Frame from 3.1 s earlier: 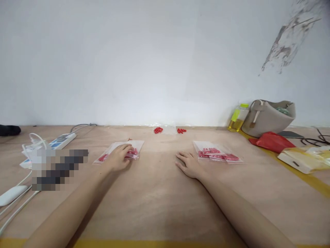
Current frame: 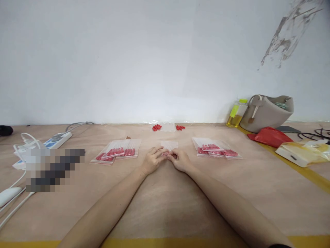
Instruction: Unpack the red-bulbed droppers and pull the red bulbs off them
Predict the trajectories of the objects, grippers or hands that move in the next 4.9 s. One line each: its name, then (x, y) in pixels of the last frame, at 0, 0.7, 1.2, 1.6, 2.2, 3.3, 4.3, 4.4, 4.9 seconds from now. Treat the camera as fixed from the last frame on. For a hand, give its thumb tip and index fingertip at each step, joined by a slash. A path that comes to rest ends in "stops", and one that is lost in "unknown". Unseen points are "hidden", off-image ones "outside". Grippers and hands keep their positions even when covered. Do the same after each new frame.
clear zip bag: (168, 149) (167, 150) (164, 158) (161, 158) (161, 157) stops
bunch of red-bulbed droppers: hidden hidden hidden hidden hidden (173, 154) (184, 146) (184, 146) (184, 148)
left hand: (165, 157)/(168, 158) (167, 158)/(168, 159) (163, 162)/(167, 152) (162, 164)/(164, 155) (161, 162)/(162, 154) (159, 161)/(161, 155) (157, 157)/(159, 153) (157, 158)/(160, 153) (158, 159)/(160, 153)
right hand: (169, 156)/(168, 158) (171, 152)/(171, 156) (176, 156)/(174, 157) (172, 161)/(170, 159) (168, 163)/(167, 157) (172, 156)/(174, 154) (187, 149)/(183, 147) (184, 153)/(181, 151) (185, 149)/(184, 148)

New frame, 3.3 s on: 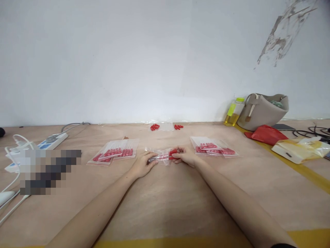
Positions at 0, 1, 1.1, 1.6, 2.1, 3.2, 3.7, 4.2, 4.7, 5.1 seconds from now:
clear zip bag: (159, 156) (156, 153) (157, 153) (158, 154) (158, 154) (157, 157) (158, 157) (155, 154) (156, 154) (153, 162)
bunch of red-bulbed droppers: (171, 154) (182, 145) (182, 145) (182, 148) stops
bunch of red-bulbed droppers: hidden hidden hidden hidden hidden hidden (165, 157) (173, 149) (189, 146) (186, 148)
left hand: (157, 160)/(159, 155) (155, 156)/(157, 153) (155, 157)/(158, 153) (156, 158)/(158, 153) (157, 158)/(158, 152) (157, 160)/(159, 153) (155, 160)/(157, 153) (154, 160)/(150, 157) (155, 160)/(158, 152) (147, 155)/(149, 152)
right hand: (170, 155)/(172, 153) (185, 149)/(181, 147) (182, 152)/(179, 151) (183, 148)/(182, 148) (185, 156)/(179, 152) (161, 161)/(165, 158) (167, 161)/(166, 160) (174, 147)/(173, 146) (192, 149)/(186, 144) (187, 154)/(184, 149)

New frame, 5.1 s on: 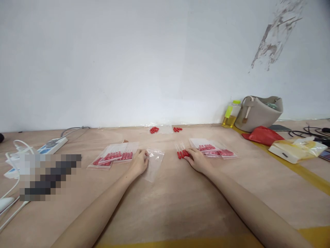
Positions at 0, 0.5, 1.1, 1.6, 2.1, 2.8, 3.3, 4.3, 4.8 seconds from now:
clear zip bag: (153, 165) (117, 140) (117, 150) stops
clear zip bag: (127, 152) (127, 152) (130, 150) (157, 150) (160, 153) (159, 152) (160, 151) (158, 165) (158, 167)
left hand: (147, 158)/(149, 156) (118, 144)/(118, 142) (130, 160)/(133, 159) (162, 158)/(163, 156) (161, 161)/(161, 164) (162, 161)/(162, 163) (163, 160)/(164, 163) (160, 170)/(161, 161) (159, 172)/(159, 162)
right hand: (186, 156)/(183, 152) (187, 157)/(184, 151) (187, 158)/(185, 149) (187, 158)/(185, 151) (178, 165)/(174, 166) (167, 160)/(166, 162) (166, 162)/(164, 164) (165, 171)/(162, 165) (166, 167)/(166, 169)

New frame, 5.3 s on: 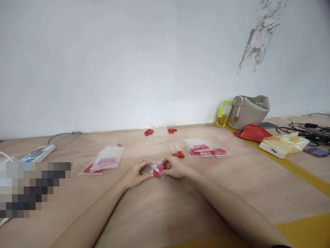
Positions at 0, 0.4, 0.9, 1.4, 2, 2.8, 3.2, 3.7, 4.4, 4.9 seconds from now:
clear zip bag: (153, 169) (153, 168) (150, 164) (150, 164) (152, 163) (151, 166) (148, 167) (150, 168) (148, 170) (146, 172)
bunch of red-bulbed droppers: (162, 167) (164, 162) (179, 143) (169, 151) (166, 156) (169, 155) stops
bunch of red-bulbed droppers: hidden hidden hidden hidden hidden (154, 170) (152, 168) (156, 169) (157, 173) (176, 146)
left hand: (153, 175)/(153, 164) (151, 173)/(151, 164) (147, 168)/(147, 162) (147, 170)/(147, 161) (150, 167)/(150, 158) (149, 171)/(150, 160) (146, 173)/(148, 159) (146, 174)/(149, 161) unknown
right hand: (161, 174)/(160, 167) (163, 166)/(164, 163) (179, 142)/(179, 142) (169, 157)/(166, 158) (170, 161)/(165, 155) (154, 175)/(155, 170) (154, 172)/(154, 167) (156, 172)/(154, 169) (160, 176)/(157, 172) (180, 143)/(181, 142)

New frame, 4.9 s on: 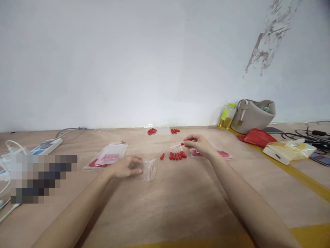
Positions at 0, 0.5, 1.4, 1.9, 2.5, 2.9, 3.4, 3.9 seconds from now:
clear zip bag: (148, 169) (147, 171) (147, 171) (147, 171) (148, 171) (141, 177) (135, 164) hidden
bunch of red-bulbed droppers: (179, 145) (176, 150) (178, 152) stops
left hand: (142, 170)/(145, 163) (168, 156)/(166, 152) (169, 149)/(168, 153) (151, 151)/(153, 151) (148, 163)/(149, 157) (152, 164)/(146, 165) (131, 152)/(135, 152) unknown
right hand: (183, 143)/(184, 142) (172, 151)/(171, 150) (175, 152)/(176, 151) (172, 158)/(170, 156) (155, 192)/(151, 181) (156, 193)/(157, 181) (156, 188)/(156, 176) (156, 187)/(155, 175)

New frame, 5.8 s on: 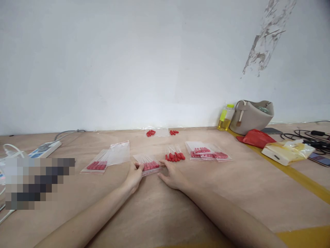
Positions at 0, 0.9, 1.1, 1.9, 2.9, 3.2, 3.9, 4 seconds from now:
clear zip bag: (147, 164) (154, 177) (156, 177) (158, 180) (156, 181) (153, 181) (156, 178) (156, 178)
left hand: (144, 162)/(144, 167) (150, 172)/(153, 161) (166, 185)/(169, 165) (167, 177)/(171, 176) (165, 177)/(166, 180) (159, 170)/(164, 173) (154, 186)/(155, 166) (154, 185)/(155, 166)
right hand: (160, 175)/(159, 162) (175, 173)/(169, 171) (172, 174)/(174, 176) (164, 178)/(171, 182) (170, 176)/(167, 181) (171, 178)/(168, 182) (163, 183)/(164, 177) (163, 184)/(164, 175)

